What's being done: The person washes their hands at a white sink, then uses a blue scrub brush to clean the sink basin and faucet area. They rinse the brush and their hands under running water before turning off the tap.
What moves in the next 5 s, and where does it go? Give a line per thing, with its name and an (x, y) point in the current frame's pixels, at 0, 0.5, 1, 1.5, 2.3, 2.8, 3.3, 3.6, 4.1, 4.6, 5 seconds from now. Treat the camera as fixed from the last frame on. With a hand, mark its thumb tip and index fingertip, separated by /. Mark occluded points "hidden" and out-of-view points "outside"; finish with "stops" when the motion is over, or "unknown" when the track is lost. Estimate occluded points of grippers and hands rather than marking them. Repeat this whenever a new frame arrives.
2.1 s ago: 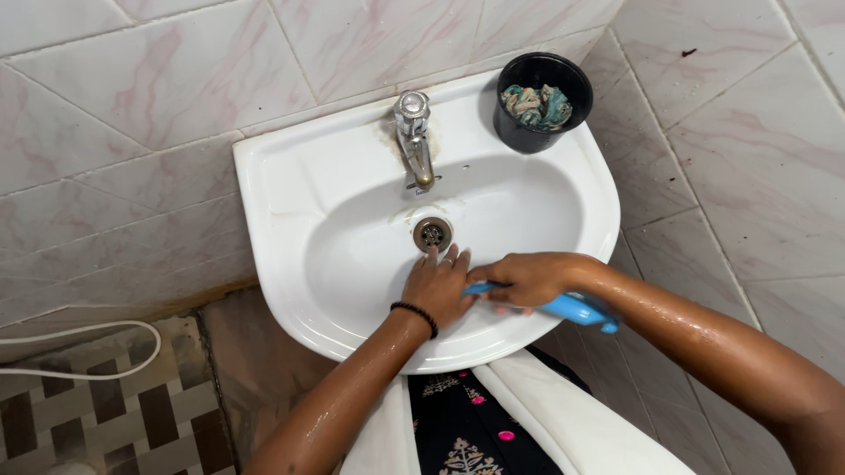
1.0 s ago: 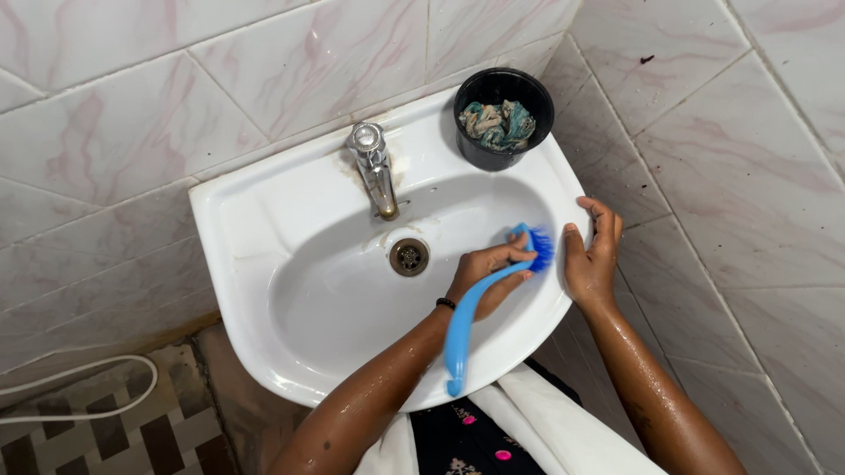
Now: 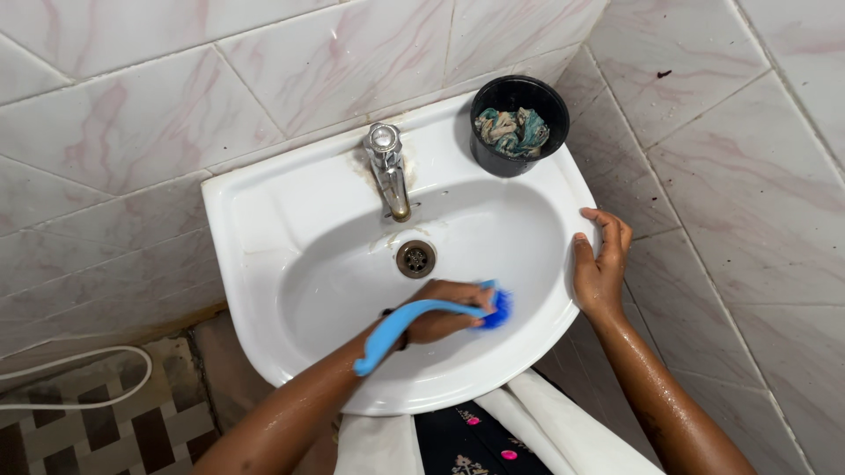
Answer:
blue scrub brush: (425, 306) (460, 302) (514, 277) (548, 291) (565, 273) (506, 333) (426, 356) (401, 337) (431, 327) (494, 261) (448, 256)
left hand: (480, 326)/(488, 314) (520, 300)/(531, 285) (551, 249)/(560, 237) (548, 257)/(564, 249) (560, 240)/(590, 229) (542, 303)/(569, 300) (481, 359)/(507, 346) (383, 318)/(399, 315) (393, 316)/(398, 309) (350, 271)/(342, 251) (291, 265)/(293, 235)
right hand: (580, 239)/(582, 215) (585, 233)/(584, 213) (625, 244)/(629, 207) (620, 245)/(627, 205) (633, 250)/(634, 206) (631, 248)/(629, 205) (629, 245)/(629, 206) (621, 242)/(629, 207) (518, 260)/(521, 229) (514, 276)/(486, 260) (485, 263)/(440, 258)

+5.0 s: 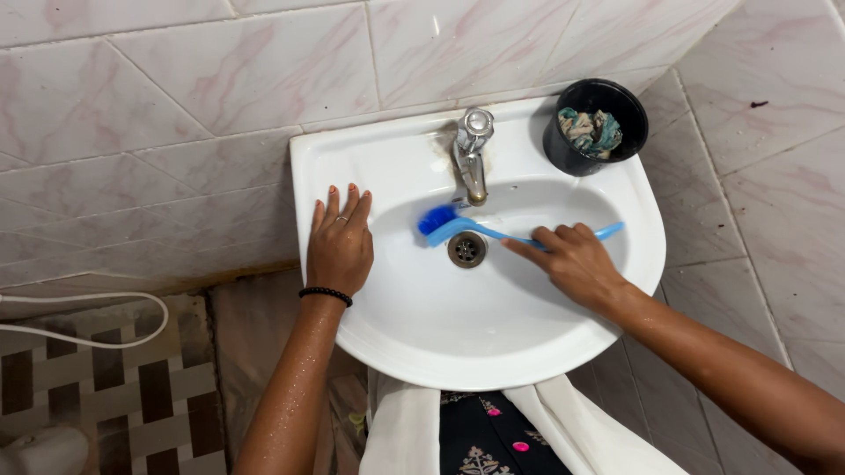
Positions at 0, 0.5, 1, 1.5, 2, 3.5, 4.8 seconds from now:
blue scrub brush: (512, 240) (540, 234) (527, 240) (594, 241) (485, 288) (464, 268) (399, 209)
left hand: (362, 223)/(367, 195) (359, 225)/(368, 194) (359, 224)/(367, 192) (357, 222)/(366, 191) (358, 223)/(366, 192) (373, 211)/(356, 182) (322, 213)/(290, 180)
right hand: (547, 253)/(505, 241) (574, 250)/(531, 235) (573, 257)/(529, 236) (625, 269)/(584, 235) (490, 305)/(468, 280) (478, 292)/(450, 258) (407, 217)/(380, 192)

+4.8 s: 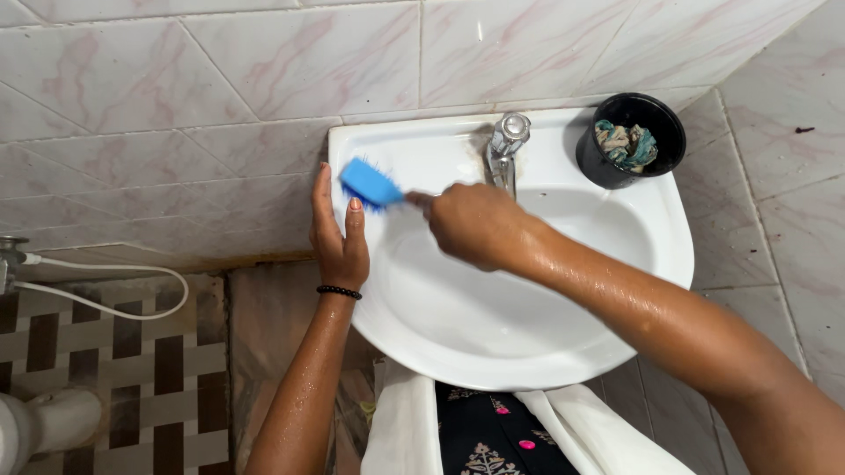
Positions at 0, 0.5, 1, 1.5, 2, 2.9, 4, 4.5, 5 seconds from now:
blue scrub brush: (429, 205) (446, 231) (445, 214) (423, 224) (449, 233) (544, 236) (482, 297) (493, 283) (529, 304)
left hand: (354, 201)/(324, 167) (365, 196)/(334, 164) (373, 198)/(341, 164) (342, 196)/(329, 161) (320, 197)/(333, 170) (327, 197)/(345, 180) (418, 213)/(397, 189) stops
right hand: (437, 213)/(411, 186) (465, 259)/(439, 221) (458, 228)/(436, 198) (436, 244)/(414, 213) (465, 255)/(444, 221) (570, 246)/(527, 228) (486, 297)/(460, 288) (490, 297)/(471, 280) (538, 311)/(506, 303)

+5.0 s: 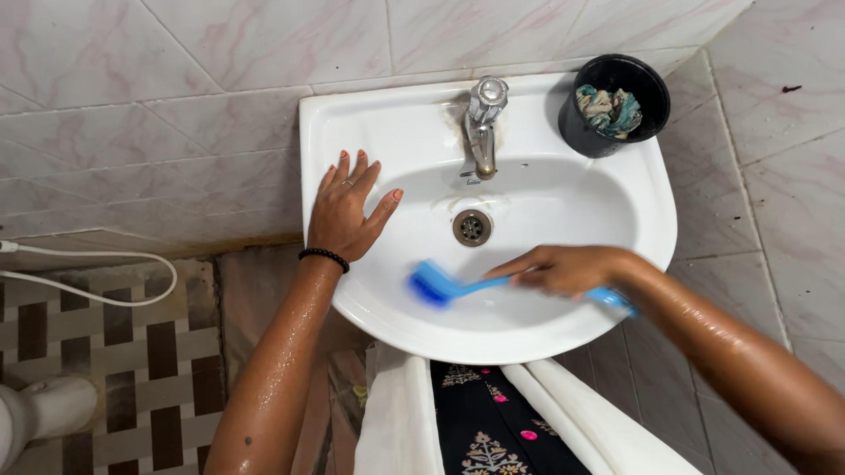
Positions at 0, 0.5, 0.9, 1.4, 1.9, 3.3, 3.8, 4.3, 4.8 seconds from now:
blue scrub brush: (512, 278) (570, 245) (494, 280) (504, 276) (534, 257) (515, 271) (590, 250) (514, 261) (505, 226)
left hand: (400, 194)/(375, 167) (402, 197)/(374, 166) (469, 280)/(458, 270) (522, 306)/(529, 281) (569, 287)/(578, 266) (538, 285)/(562, 267) (519, 279)/(508, 264) (381, 201)/(375, 161) (361, 206)/(368, 167)
right hand: (521, 284)/(489, 279) (562, 261)/(542, 252) (527, 255)/(512, 245) (593, 217)/(587, 203) (636, 197)/(614, 193) (675, 190)/(631, 187) (598, 271)/(567, 256) (524, 282)/(497, 250) (536, 241)/(497, 223)

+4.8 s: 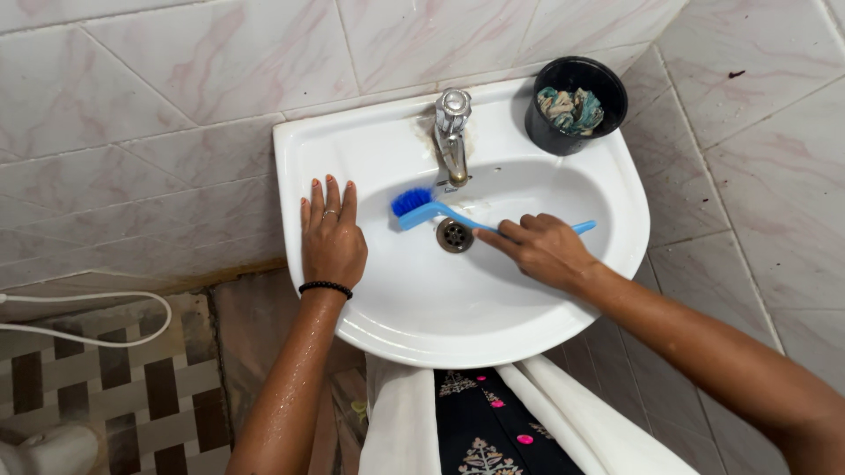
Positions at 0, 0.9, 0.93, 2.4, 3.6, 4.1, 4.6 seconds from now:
blue scrub brush: (485, 230) (514, 218) (502, 222) (592, 208) (492, 270) (502, 249) (545, 259)
left hand: (344, 223)/(348, 184) (342, 219)/(344, 186) (342, 219)/(344, 186) (383, 196)/(370, 148) stops
right hand: (515, 242)/(476, 228) (543, 227)/(503, 216) (530, 228)/(492, 218) (618, 234)/(580, 206) (499, 277)/(480, 260) (501, 265)/(482, 253) (543, 273)/(521, 260)

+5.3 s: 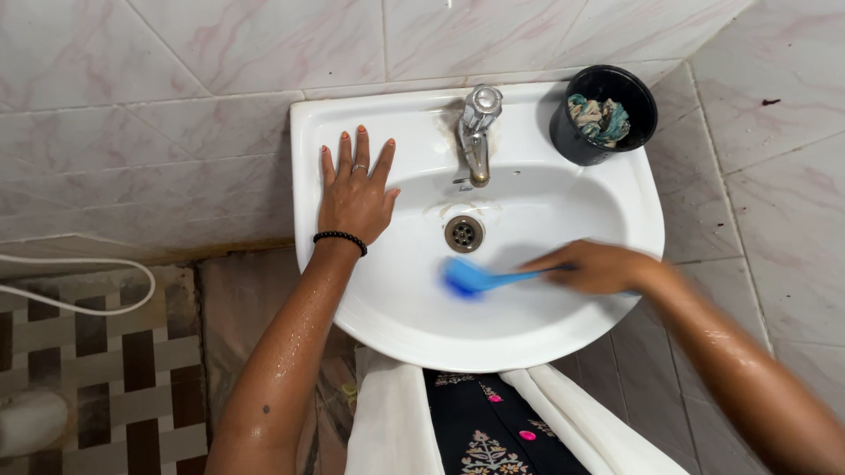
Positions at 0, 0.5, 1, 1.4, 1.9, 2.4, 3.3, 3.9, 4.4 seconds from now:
blue scrub brush: (536, 274) (452, 258) (421, 172) (391, 175) (402, 163) (402, 193) (422, 247) (455, 282) (479, 270)
left hand: (395, 192)/(388, 143) (378, 214)/(361, 181) (344, 204)/(299, 156) (337, 211)/(290, 156) (327, 211)/(286, 156) (315, 210)/(273, 154) (326, 211)/(296, 155) (335, 210)/(305, 158) (346, 207)/(323, 164)
right hand: (547, 279)/(521, 267) (462, 278)/(441, 249) (439, 196)/(402, 164) (397, 184)/(374, 176) (408, 175)/(386, 163) (418, 213)/(388, 185) (436, 267)/(409, 247) (453, 286)/(425, 270) (477, 282)/(455, 266)

